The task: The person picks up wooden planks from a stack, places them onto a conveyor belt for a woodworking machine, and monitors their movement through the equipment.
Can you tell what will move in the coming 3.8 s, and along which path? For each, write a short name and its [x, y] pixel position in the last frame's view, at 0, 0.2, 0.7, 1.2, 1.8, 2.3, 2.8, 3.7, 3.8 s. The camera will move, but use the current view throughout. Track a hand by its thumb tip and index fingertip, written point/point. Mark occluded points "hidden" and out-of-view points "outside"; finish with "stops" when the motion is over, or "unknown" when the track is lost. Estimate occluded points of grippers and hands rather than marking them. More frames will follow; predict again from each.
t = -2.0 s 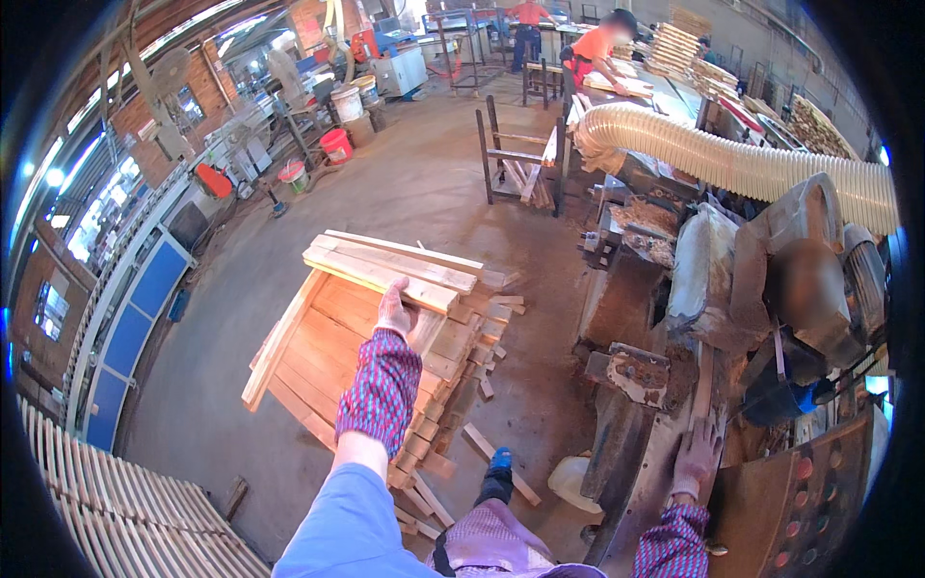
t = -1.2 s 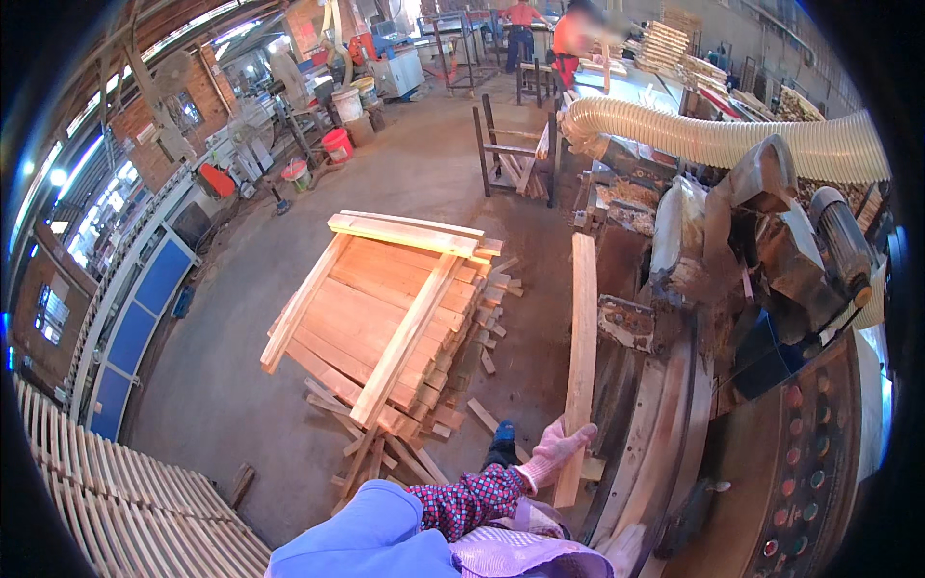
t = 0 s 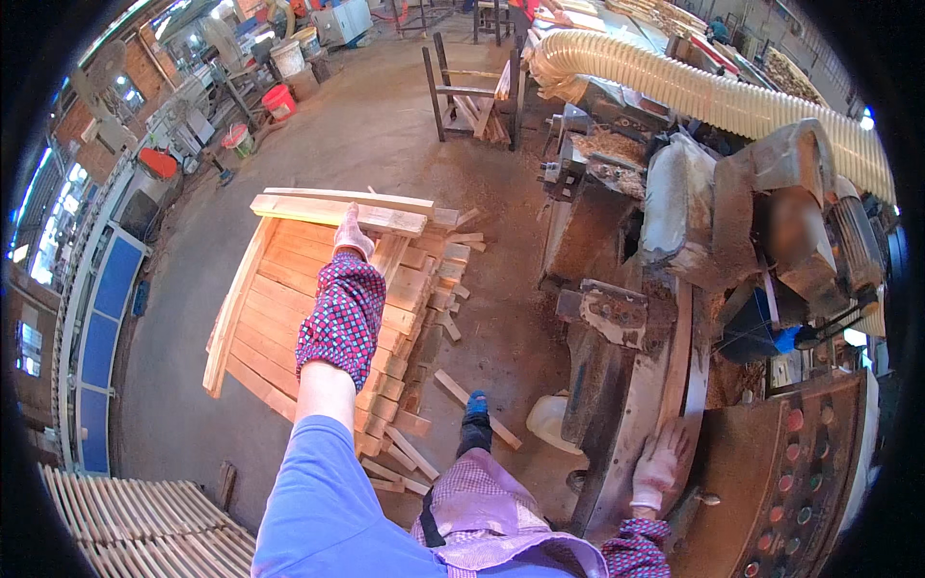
wooden plank: [676, 368] [681, 342] [698, 323] hidden hidden hidden hidden hidden hidden
wooden plank: [341, 210] [343, 219] [477, 340] [659, 430] [689, 342] hidden hidden hidden hidden
wooden plank: [337, 218] [339, 229] [460, 342] [562, 411] [599, 407] [680, 374] [696, 348] hidden hidden
wooden plank: [390, 260] [390, 260] [390, 260] [390, 260] [390, 260] [375, 324] [578, 408] [695, 360] [695, 360]
wooden plank: [379, 257] [379, 257] [379, 257] [379, 257] [379, 257] [360, 317] [543, 392] [574, 339] [612, 370]
left hand: [351, 204]/[361, 209] [357, 218]/[364, 216] [517, 402]/[509, 382] [568, 454]/[562, 443] [571, 469]/[569, 424] [359, 371]/[341, 347] [547, 445]/[554, 432] [583, 413]/[577, 382] [587, 423]/[586, 373]
right hand: [654, 439]/[674, 421] [666, 396]/[684, 379] [503, 476]/[539, 417] [616, 505]/[645, 485] [561, 505]/[592, 473] [648, 443]/[664, 424] [535, 501]/[574, 454] [583, 461]/[605, 425] [577, 485]/[601, 449]

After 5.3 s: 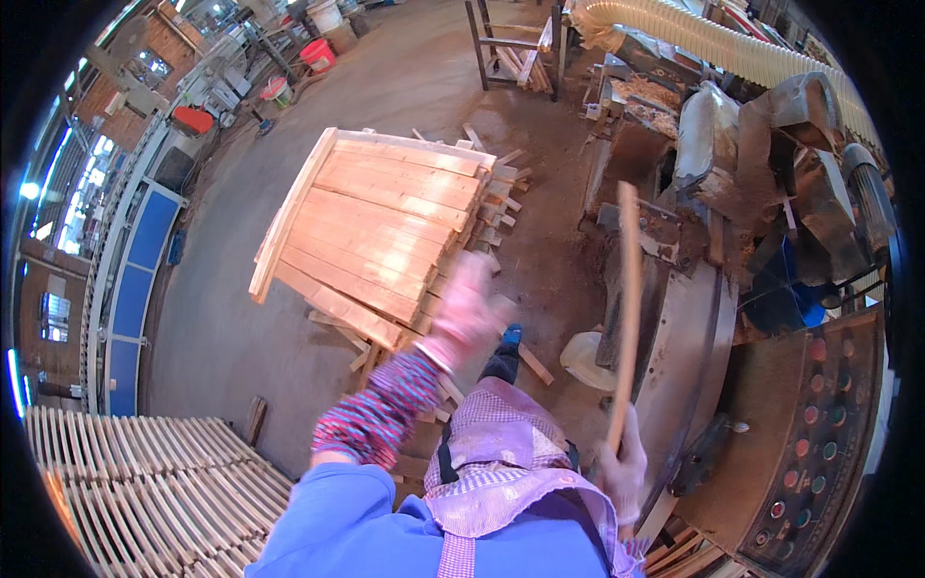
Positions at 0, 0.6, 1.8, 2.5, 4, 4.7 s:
wooden plank: [629, 318] [670, 266] hidden hidden hidden hidden
wooden plank: [295, 212] [305, 193] [699, 322] [717, 240] hidden hidden
wooden plank: [286, 210] [297, 187] [596, 314] [680, 381] hidden hidden
wooden plank: [335, 305] [335, 305] [335, 305] [335, 305] [708, 310] [716, 231]
wooden plank: [347, 286] [347, 286] [347, 286] [347, 286] [564, 300] [678, 382]
left hand: [496, 303]/[479, 258] [288, 245]/[272, 232] [592, 375]/[594, 363] [379, 297]/[347, 297] [573, 341]/[569, 336] [347, 284]/[346, 287]
right hand: [603, 445]/[624, 408] [703, 354]/[716, 337] [665, 387]/[685, 366] [624, 469]/[655, 450] [692, 347]/[710, 329] [633, 468]/[657, 452]

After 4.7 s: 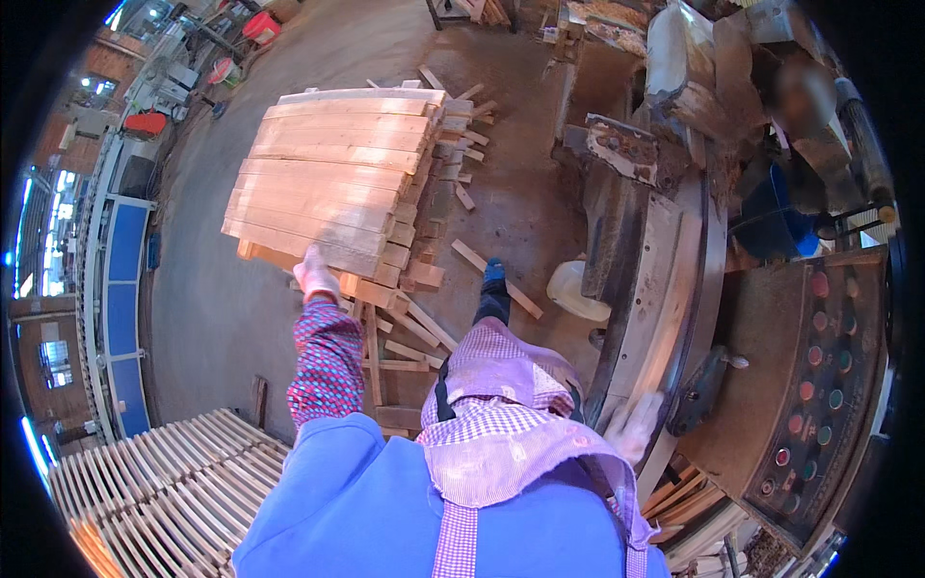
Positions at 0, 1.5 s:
wooden plank: [299, 249] [713, 204]
wooden plank: [305, 230] [539, 200]
left hand: [309, 249]/[309, 252] [542, 259]/[541, 255]
right hand: [629, 405]/[652, 387] [680, 240]/[693, 223]

